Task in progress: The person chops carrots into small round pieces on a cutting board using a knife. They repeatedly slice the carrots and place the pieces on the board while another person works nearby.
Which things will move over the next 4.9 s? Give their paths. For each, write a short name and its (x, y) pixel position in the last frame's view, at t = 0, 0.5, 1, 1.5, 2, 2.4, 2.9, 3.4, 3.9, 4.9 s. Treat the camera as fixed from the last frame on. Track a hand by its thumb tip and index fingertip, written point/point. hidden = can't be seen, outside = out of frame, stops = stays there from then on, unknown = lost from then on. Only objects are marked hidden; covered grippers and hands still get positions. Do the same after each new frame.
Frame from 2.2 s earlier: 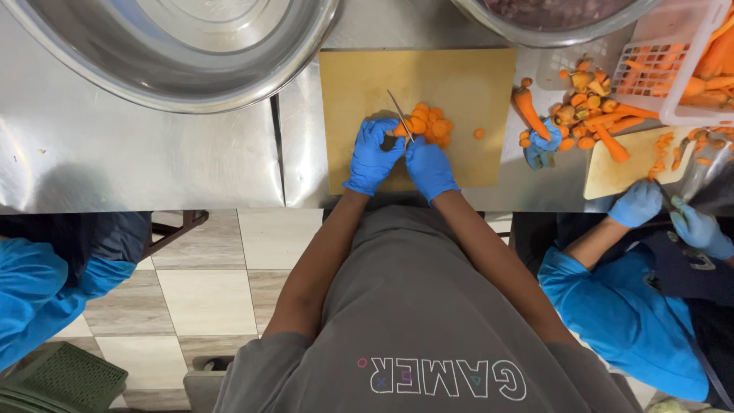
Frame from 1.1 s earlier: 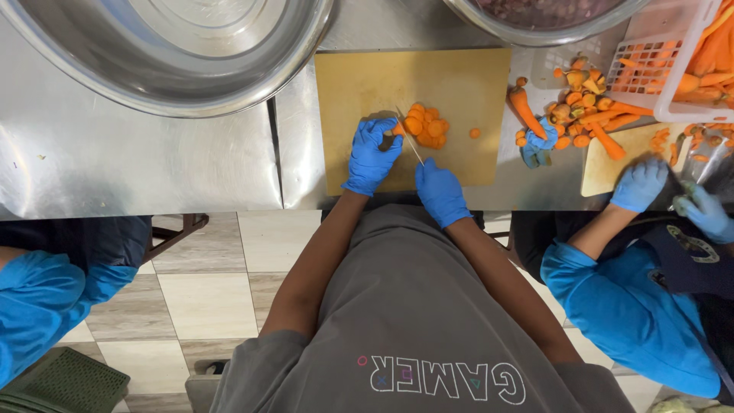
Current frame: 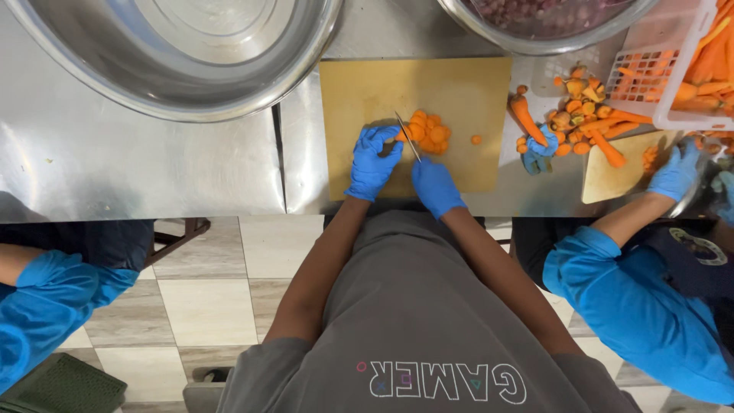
small kitchen knife: (409, 140) (416, 146) (414, 147) (411, 142) (402, 125) (422, 154) (412, 149) (408, 143) (401, 130) (412, 150)
right hand: (417, 163)/(422, 168) (424, 172)/(432, 176) (423, 172)/(432, 176) (419, 169)/(427, 174) (410, 151)/(418, 156) (426, 179)/(432, 184) (420, 174)/(428, 178) (418, 170)/(426, 174) (412, 156)/(418, 160) (421, 175)/(429, 179)

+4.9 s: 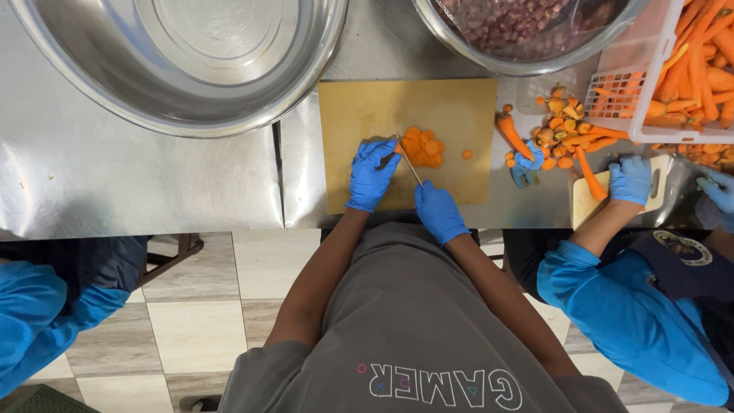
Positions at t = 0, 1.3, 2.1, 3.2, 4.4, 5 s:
small kitchen knife: (409, 163) (404, 153) (415, 169) (498, 197) (641, 218) (452, 208)
short carrot end piece: (397, 149) (396, 148) (400, 147) (523, 151) hidden hidden
long peeled carrot: hidden hidden hidden outside outside (461, 257)
left hand: (398, 157)/(395, 143) (396, 154)/(394, 144) (400, 155)/(397, 140) (521, 159)/(530, 137) outside (449, 247)/(443, 230)
right hand: (418, 187)/(426, 191) (414, 178)/(421, 183) (422, 191)/(426, 196) (491, 217)/(490, 219) (624, 221)/(615, 226) (453, 225)/(448, 221)

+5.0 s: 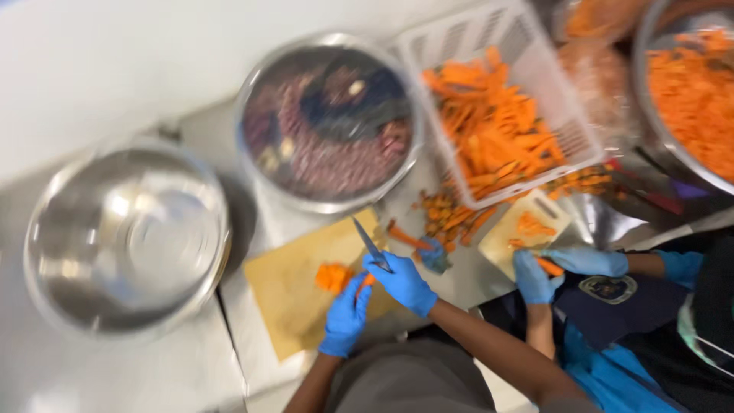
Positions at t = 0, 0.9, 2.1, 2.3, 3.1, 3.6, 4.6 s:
small kitchen knife: (372, 245) (343, 218) (339, 213) (351, 224) (345, 221) (343, 219) (352, 222)
long peeled carrot: (364, 286) (284, 235) stops
left hand: (367, 282)/(364, 267) (318, 228)/(313, 210) stops
right hand: (372, 261)/(371, 259) (355, 240)/(363, 243) (351, 235)/(358, 240) (359, 242)/(367, 247) (355, 242)/(364, 246) (354, 241)/(364, 245) (361, 244)/(371, 247)

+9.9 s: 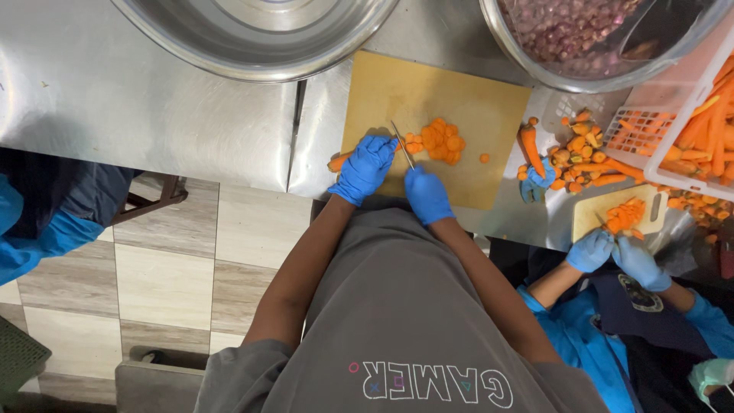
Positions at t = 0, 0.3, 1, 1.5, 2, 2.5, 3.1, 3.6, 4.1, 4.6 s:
small kitchen knife: (404, 147) (412, 152) (412, 157) (412, 155) (407, 148) (411, 157) (409, 151) (409, 154) (407, 154) (412, 164)
right hand: (412, 170)/(418, 176) (418, 179)/(424, 184) (416, 178)/(422, 183) (417, 181)/(423, 187) (412, 175)/(418, 181) (417, 185)/(423, 190) (414, 178)/(419, 183) (414, 180)/(421, 187) stops

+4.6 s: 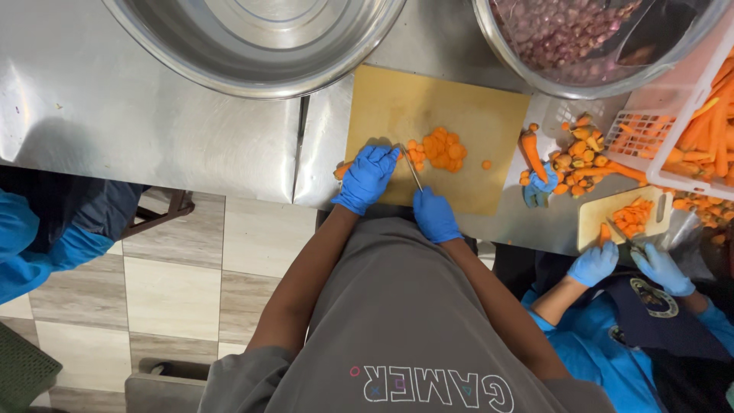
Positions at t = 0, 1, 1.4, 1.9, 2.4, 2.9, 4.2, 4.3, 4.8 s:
small kitchen knife: (413, 171) (408, 163) (412, 170) (408, 163) (410, 168) (409, 161) (404, 159) (400, 152) (407, 164)
right hand: (417, 193)/(421, 196) (413, 187)/(420, 192) (416, 191)/(422, 195) (414, 189)/(421, 195) (414, 190)/(419, 192) (415, 188)/(421, 193) (410, 183)/(415, 189) (407, 178)/(412, 185) (415, 189)/(421, 195)

